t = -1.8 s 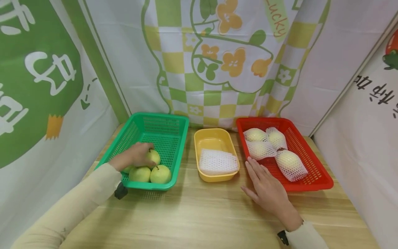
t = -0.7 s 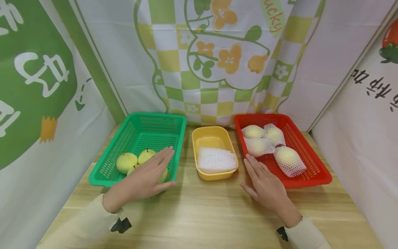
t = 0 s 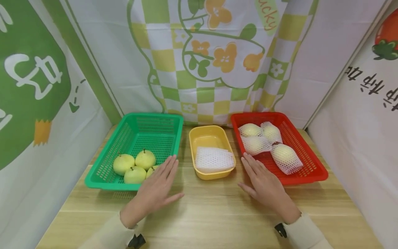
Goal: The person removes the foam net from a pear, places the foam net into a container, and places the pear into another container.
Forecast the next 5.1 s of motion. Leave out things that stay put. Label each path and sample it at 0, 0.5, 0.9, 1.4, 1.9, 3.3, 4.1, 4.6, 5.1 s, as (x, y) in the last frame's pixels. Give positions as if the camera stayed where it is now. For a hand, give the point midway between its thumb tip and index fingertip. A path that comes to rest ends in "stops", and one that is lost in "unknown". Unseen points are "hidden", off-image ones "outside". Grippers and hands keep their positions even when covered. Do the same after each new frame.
yellow-green pear: (283, 155) (283, 155) (283, 153) (281, 153) (282, 155) (215, 191) (214, 203) stops
white foam net: (287, 159) (287, 159) (284, 159) (282, 157) (282, 158) (214, 192) (216, 204) stops
right hand: (234, 171) (260, 152) (271, 149) (268, 155) (272, 157) (210, 189) (213, 197) stops

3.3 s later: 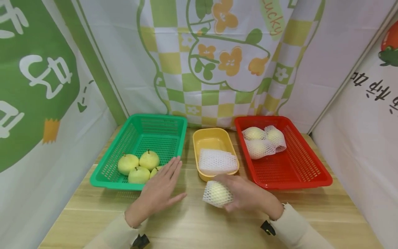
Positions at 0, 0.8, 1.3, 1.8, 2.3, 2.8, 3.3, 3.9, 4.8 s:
yellow-green pear: (218, 193) (217, 205) (218, 205) (217, 206) (215, 205) (203, 204) (202, 206) (194, 205) (191, 202)
white foam net: (217, 194) (219, 206) (220, 205) (221, 205) (221, 205) (223, 205) (220, 207) (229, 206) (211, 150)
left hand: (179, 177) (192, 201) (202, 199) (211, 201) (208, 203) (200, 201) (201, 203) (193, 204) (190, 202)
right hand: (213, 191) (215, 199) (216, 202) (214, 201) (217, 202) (224, 200) (210, 203) (221, 202) (206, 145)

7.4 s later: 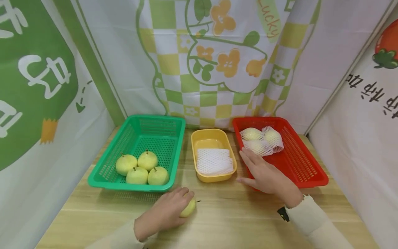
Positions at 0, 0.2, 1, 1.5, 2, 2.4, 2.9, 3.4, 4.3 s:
yellow-green pear: (187, 206) (186, 208) (167, 161) (164, 155) (165, 156) stops
left hand: (185, 205) (184, 206) (170, 161) (164, 154) (165, 155) (166, 155) (166, 156) (165, 156) (175, 170)

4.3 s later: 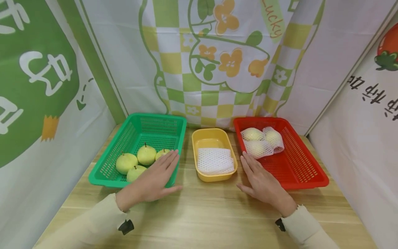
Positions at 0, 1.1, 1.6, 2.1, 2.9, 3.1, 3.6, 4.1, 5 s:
yellow-green pear: (255, 149) (255, 148) (255, 150) (255, 151) (244, 138) (234, 152) (214, 201) (212, 201) (214, 193)
white foam net: (258, 149) (254, 149) (251, 152) (252, 152) (241, 138) (232, 152) (210, 201) (210, 201) (217, 193)
right hand: (233, 171) (244, 146) (240, 152) (240, 149) (235, 139) (225, 153) (206, 200) (206, 197) (216, 192)

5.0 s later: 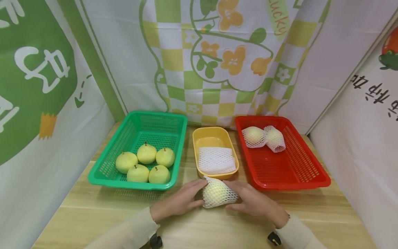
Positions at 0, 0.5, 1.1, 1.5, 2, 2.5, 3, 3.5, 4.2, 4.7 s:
yellow-green pear: (215, 193) (214, 194) (200, 199) (200, 201) (193, 203) stops
white foam net: (218, 193) (220, 193) (219, 197) (216, 199) (225, 197) (224, 150) (213, 136) (210, 141) stops
left hand: (203, 189) (211, 195) (198, 198) (199, 199) (195, 201) stops
right hand: (218, 192) (213, 193) (220, 197) (211, 198) (221, 195) (221, 151) (210, 136) (205, 143) (201, 130) (215, 135)

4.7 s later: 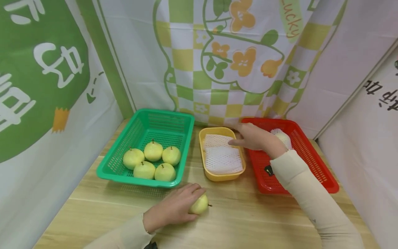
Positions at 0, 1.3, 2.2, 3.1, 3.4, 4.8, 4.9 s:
yellow-green pear: (198, 203) (195, 199) (145, 130) (144, 140) stops
left hand: (197, 200) (196, 196) (145, 127) (143, 138) (144, 139) (177, 157) (180, 162)
right hand: (222, 136) (241, 172) stops

